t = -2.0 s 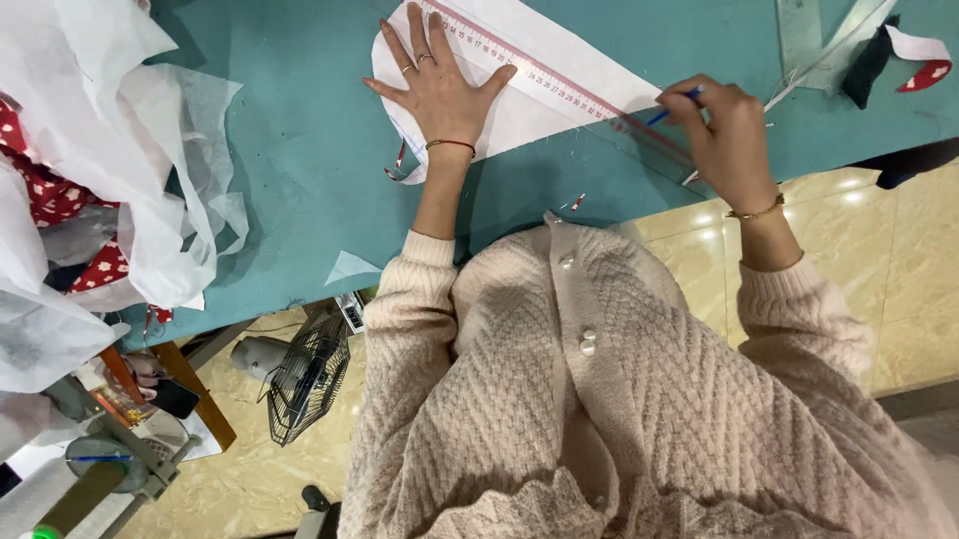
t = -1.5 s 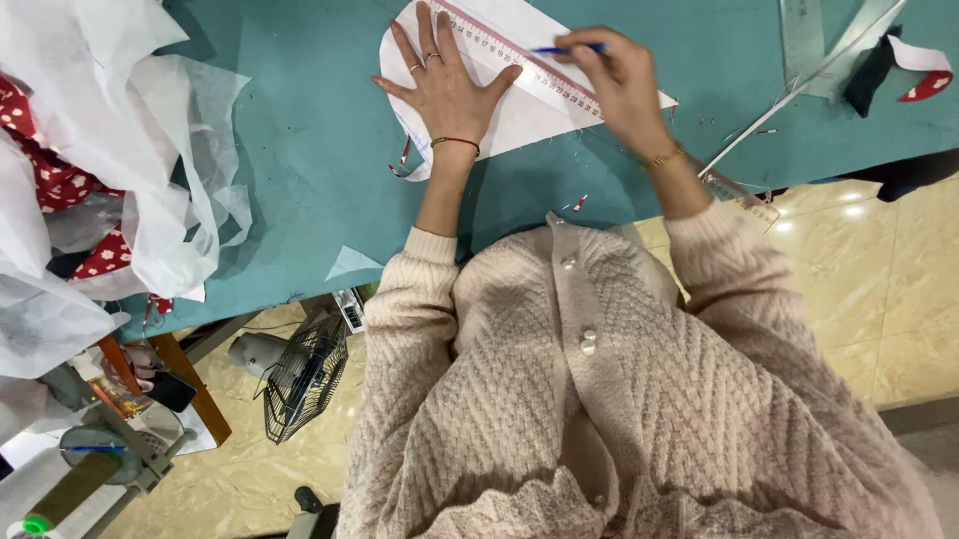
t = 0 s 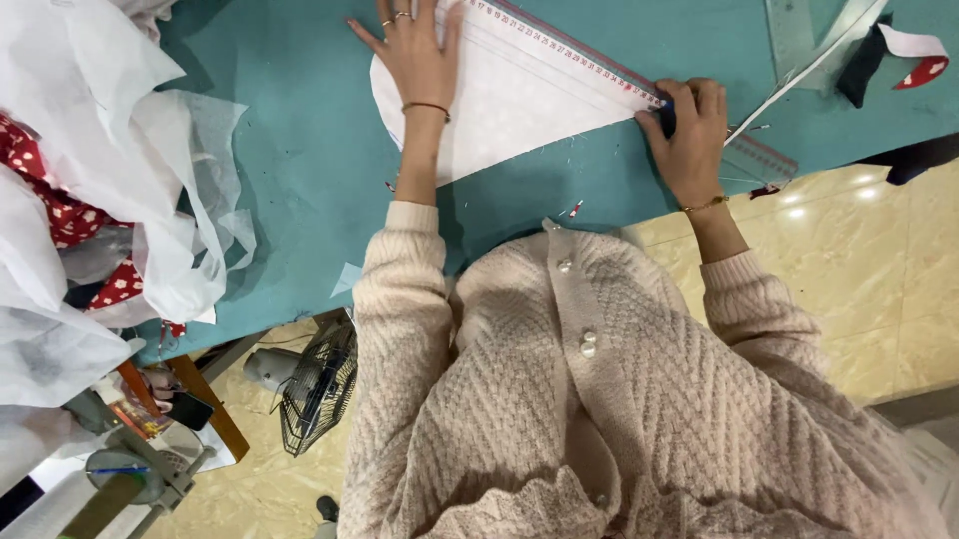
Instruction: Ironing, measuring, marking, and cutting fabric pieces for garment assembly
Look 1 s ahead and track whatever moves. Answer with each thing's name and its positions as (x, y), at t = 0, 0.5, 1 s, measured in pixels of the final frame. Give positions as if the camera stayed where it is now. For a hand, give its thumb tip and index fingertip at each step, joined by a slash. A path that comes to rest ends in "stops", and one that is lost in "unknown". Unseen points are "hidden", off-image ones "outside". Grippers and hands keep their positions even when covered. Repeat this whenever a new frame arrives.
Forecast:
left hand: (459, 7)/outside (422, 12)/outside (421, 9)/outside

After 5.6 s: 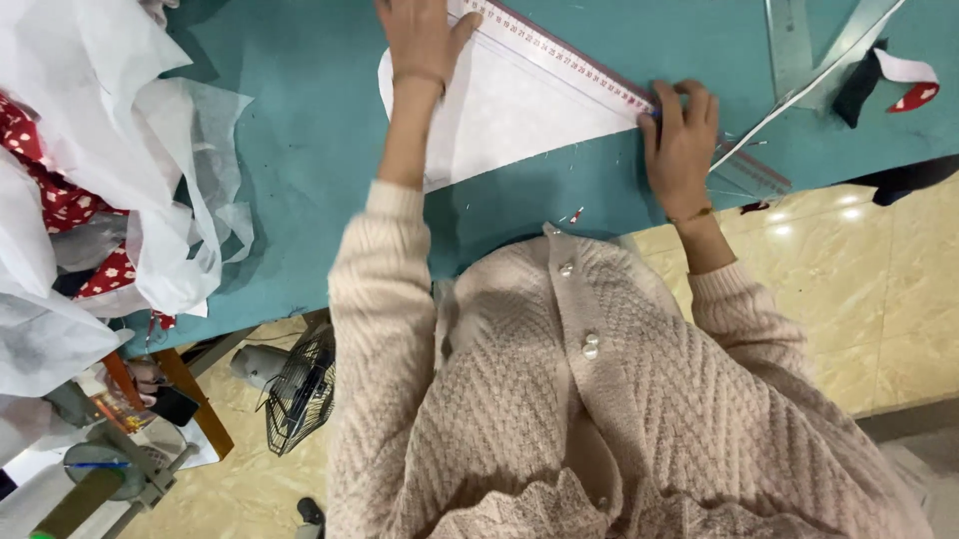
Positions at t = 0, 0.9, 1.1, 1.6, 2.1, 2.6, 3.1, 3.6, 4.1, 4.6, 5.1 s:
clear ruler with red markings: (599, 84) (569, 103) (571, 103) (570, 102) (569, 97) (566, 98) (566, 96) (567, 92) (565, 99) (569, 106) (569, 106)
blue pen: (656, 111) (638, 146) (639, 145) (646, 144) (657, 117) (616, 38) (663, 83) (659, 81) (631, 76) (532, 32) (645, 112)
right hand: (641, 106)/(651, 81) (614, 147)/(636, 122) (614, 146)/(635, 123) (615, 147)/(637, 122) (642, 124)/(634, 107) (616, 70)/(598, 43) (635, 128)/(624, 113) (629, 132)/(618, 115) (620, 101)/(604, 89) (531, 36)/(518, 32) (644, 94)/(647, 114)

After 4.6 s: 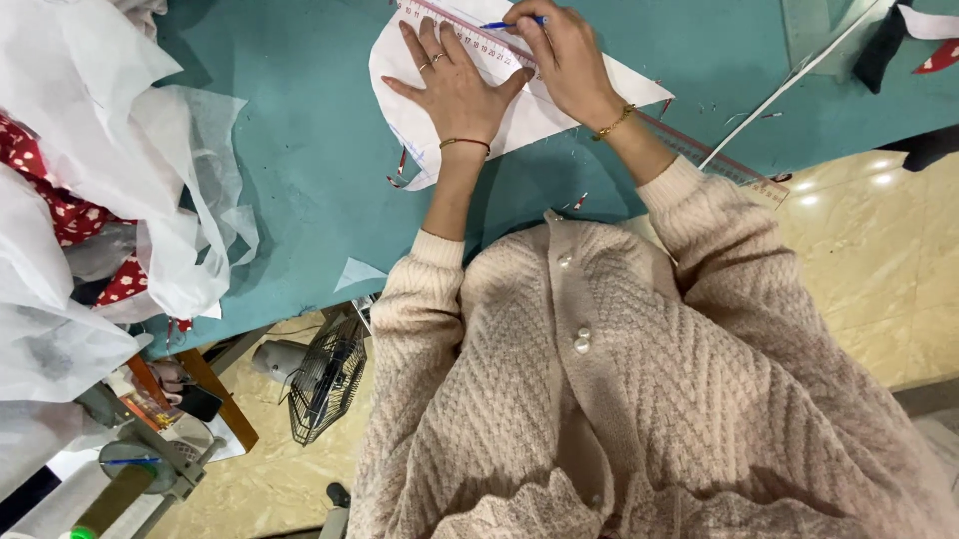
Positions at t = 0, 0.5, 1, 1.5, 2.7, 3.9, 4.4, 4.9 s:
white fabric piece with blue lines: (502, 82) (502, 82) (502, 82) (502, 82) (502, 82) (426, 155) (466, 139) (520, 138)
clear ruler with red markings: (569, 87) (569, 87) (569, 87) (532, 62) (839, 45) (839, 90) stops
blue pen: (512, 24) (645, 98) (557, 57) hidden hidden (748, 54) stops
large black tailor's scissors: hidden hidden hidden outside outside outside (699, 34) (694, 187)
left hand: (532, 68)/(441, 25) (532, 67)/(440, 25) (534, 67)/(441, 24) (525, 69)/(439, 20) (441, 63)/(375, 71) (480, 193)/(486, 183) (544, 148)/(541, 151) (476, 137)/(455, 128)
right hand: (523, 22)/(511, 18) (648, 75)/(653, 95) (545, 22)/(557, 41) (503, 48)/(510, 38) (736, 27)/outside outside (686, 86)/(689, 37) (718, 225)/(677, 202)

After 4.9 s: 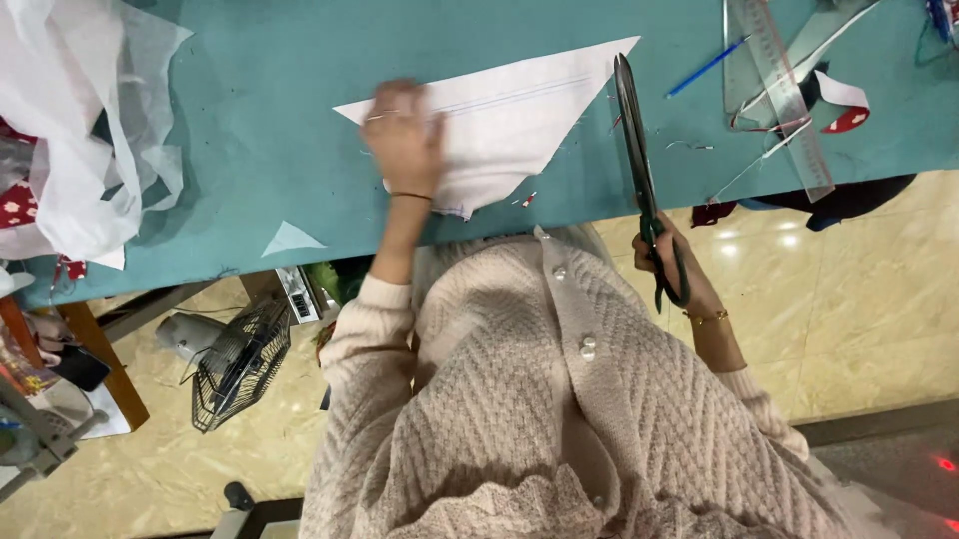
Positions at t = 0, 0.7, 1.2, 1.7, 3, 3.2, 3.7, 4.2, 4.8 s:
white fabric piece with blue lines: (491, 123) (486, 115) (482, 115) (456, 166) (441, 77) (447, 77) (441, 80) (441, 80) (453, 87)
large black tailor's scissors: (646, 195) (607, 184) (606, 180) (631, 165) (632, 184) (647, 192) (633, 106) (625, 103) (633, 171)
left hand: (449, 112)/(429, 99) (509, 167)/(486, 133) (514, 174)/(519, 164) (415, 179)/(393, 164) (515, 130)/(521, 118) (521, 162)/(502, 112) (503, 186)/(486, 140) (497, 181)/(474, 138) (441, 154)/(416, 146)
right hand: (664, 229)/(629, 207) (618, 215)/(598, 196) (622, 203)/(593, 192) (638, 188)/(630, 174) (656, 217)/(613, 194) (676, 217)/(634, 199) (646, 130)/(624, 101) (638, 123)/(614, 95) (657, 203)/(619, 173)

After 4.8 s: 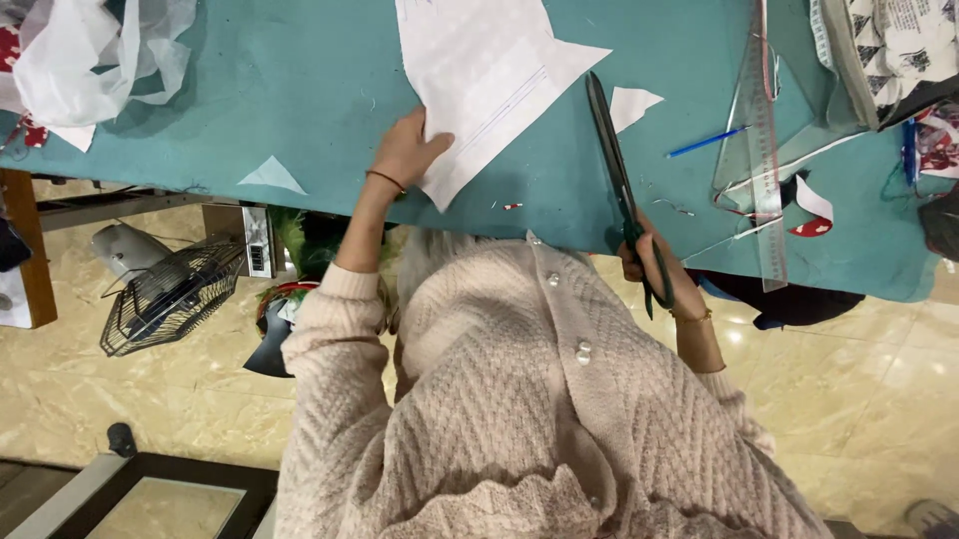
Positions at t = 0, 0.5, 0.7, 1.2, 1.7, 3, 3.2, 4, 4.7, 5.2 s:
white fabric piece with blue lines: (482, 75) outside (419, 29) (420, 54) stops
clear ruler with red markings: (766, 150) (766, 150) (766, 150) (775, 154) (778, 116) (519, 135) stops
large black tailor's scissors: (625, 202) (618, 148) (618, 120) (618, 110) stops
left hand: (452, 134)/(430, 120) outside (464, 67)/(480, 52) (525, 138)/(546, 132) (431, 92)/(417, 61) (412, 88)/(383, 47) stops
right hand: (640, 234)/(612, 200) (605, 195)/(641, 143) (611, 164)/(641, 118) (752, 133)/(785, 123) (790, 103)/(794, 115) (558, 200)/(568, 166) stops

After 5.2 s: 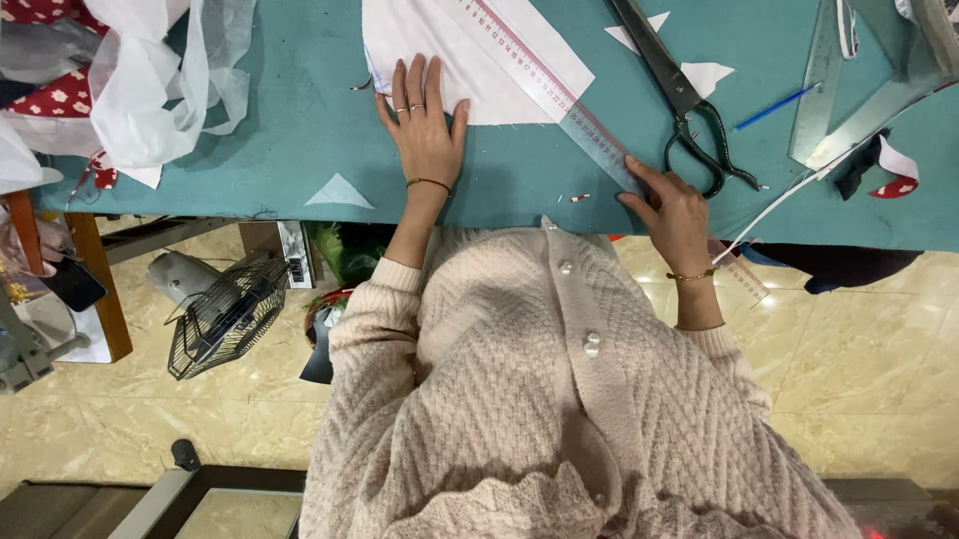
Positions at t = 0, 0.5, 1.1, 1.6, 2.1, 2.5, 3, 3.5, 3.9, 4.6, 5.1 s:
clear ruler with red markings: (593, 135) (594, 136) (595, 137) (593, 137) (614, 112) (798, 83) (788, 94) stops
large black tailor's scissors: (680, 94) (680, 94) (680, 94) (680, 94) (680, 94) (680, 94) (678, 93) (677, 98) (669, 160) (649, 209) (622, 181)
left hand: (467, 97)/(435, 59) (466, 97)/(436, 58) (468, 97)/(436, 58) (467, 97)/(436, 59) (466, 99)/(435, 59) (469, 99)/(438, 59) (516, 128)/(494, 90) (519, 119)/(521, 115) (550, 123)/(549, 122) (543, 179)/(543, 143) (544, 178)/(534, 125)
right hand: (622, 196)/(631, 160) (623, 195)/(631, 160) (623, 197)/(632, 160) (623, 196)/(631, 160) (647, 177)/(663, 137) (761, 85)/(796, 43) (680, 157)/(716, 106) (671, 151)/(707, 114) (671, 199)/(668, 177) (682, 242)/(634, 201) (645, 219)/(617, 172)

